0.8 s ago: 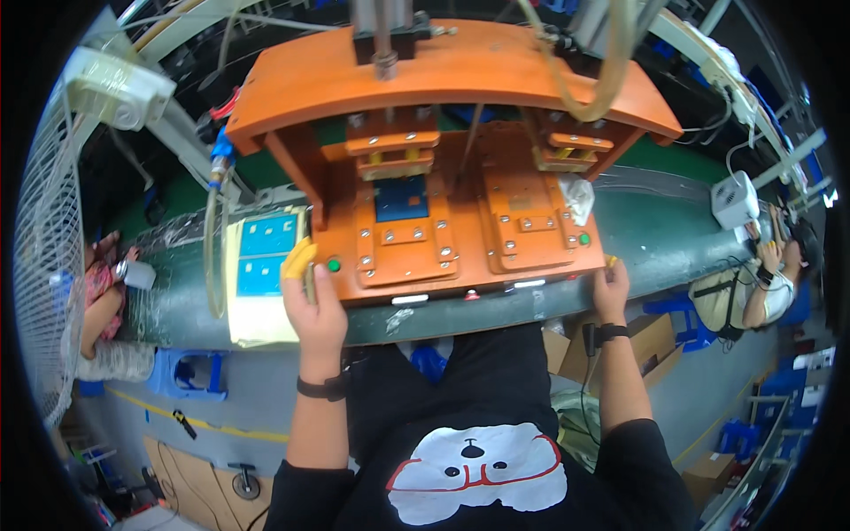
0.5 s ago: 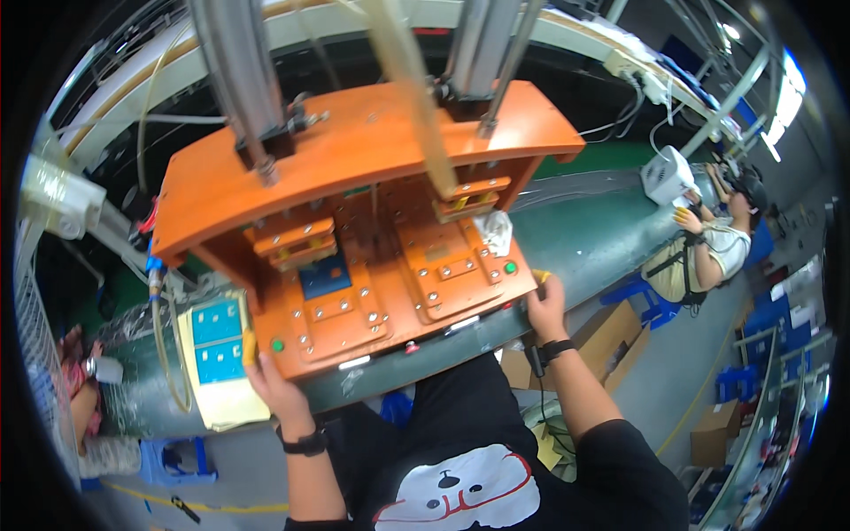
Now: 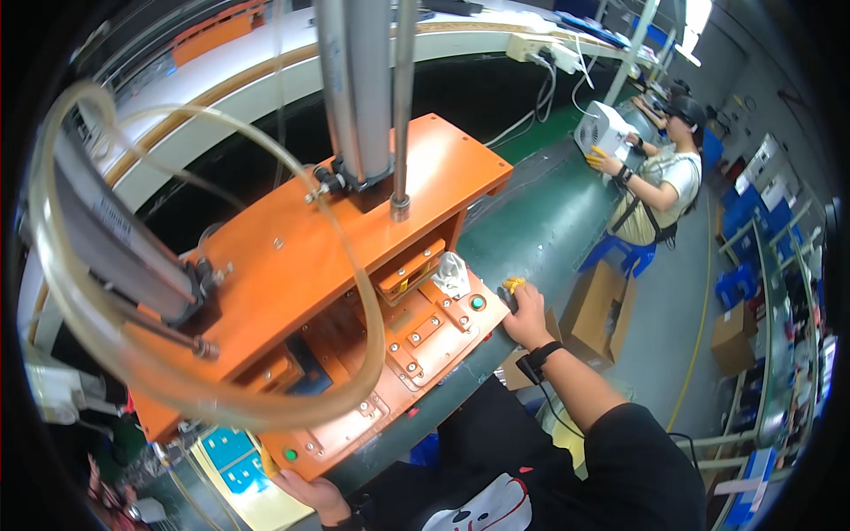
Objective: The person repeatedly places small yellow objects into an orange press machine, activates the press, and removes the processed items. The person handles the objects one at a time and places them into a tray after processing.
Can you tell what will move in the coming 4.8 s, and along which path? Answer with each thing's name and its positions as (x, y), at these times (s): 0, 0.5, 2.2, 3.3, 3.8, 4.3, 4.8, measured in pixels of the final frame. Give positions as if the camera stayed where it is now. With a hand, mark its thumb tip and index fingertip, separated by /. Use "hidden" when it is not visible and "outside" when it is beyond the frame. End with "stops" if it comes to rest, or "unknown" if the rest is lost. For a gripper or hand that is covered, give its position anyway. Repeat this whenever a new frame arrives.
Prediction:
left hand: (279, 470)/(263, 446) (275, 462)/(263, 439) (265, 454)/(253, 432) (269, 444)/(255, 424) (273, 453)/(258, 430) (274, 454)/(261, 431) (281, 455)/(267, 434)

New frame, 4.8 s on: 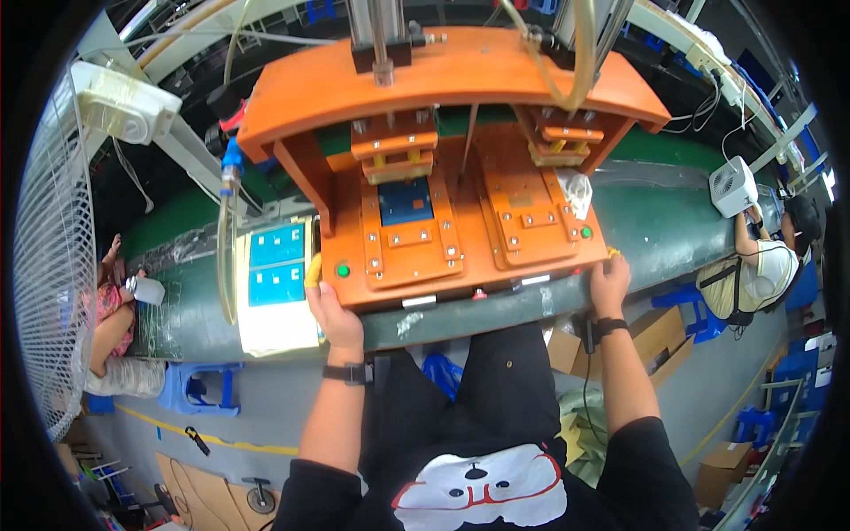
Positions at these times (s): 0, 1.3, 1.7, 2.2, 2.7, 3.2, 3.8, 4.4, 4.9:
left hand: (322, 284)/(321, 259) (302, 289)/(307, 264) (309, 289)/(307, 258) (311, 292)/(312, 254) (306, 294)/(310, 256) (308, 287)/(315, 250) (317, 282)/(324, 251) (325, 278)/(331, 250) (310, 275)/(315, 250)
right hand: (598, 261)/(606, 256) (587, 259)/(593, 256) (589, 262)/(596, 259) (591, 264)/(596, 260) (592, 264)/(597, 261) (590, 261)/(596, 260) (590, 260)/(599, 253) (582, 260)/(596, 247) (579, 257)/(592, 245)

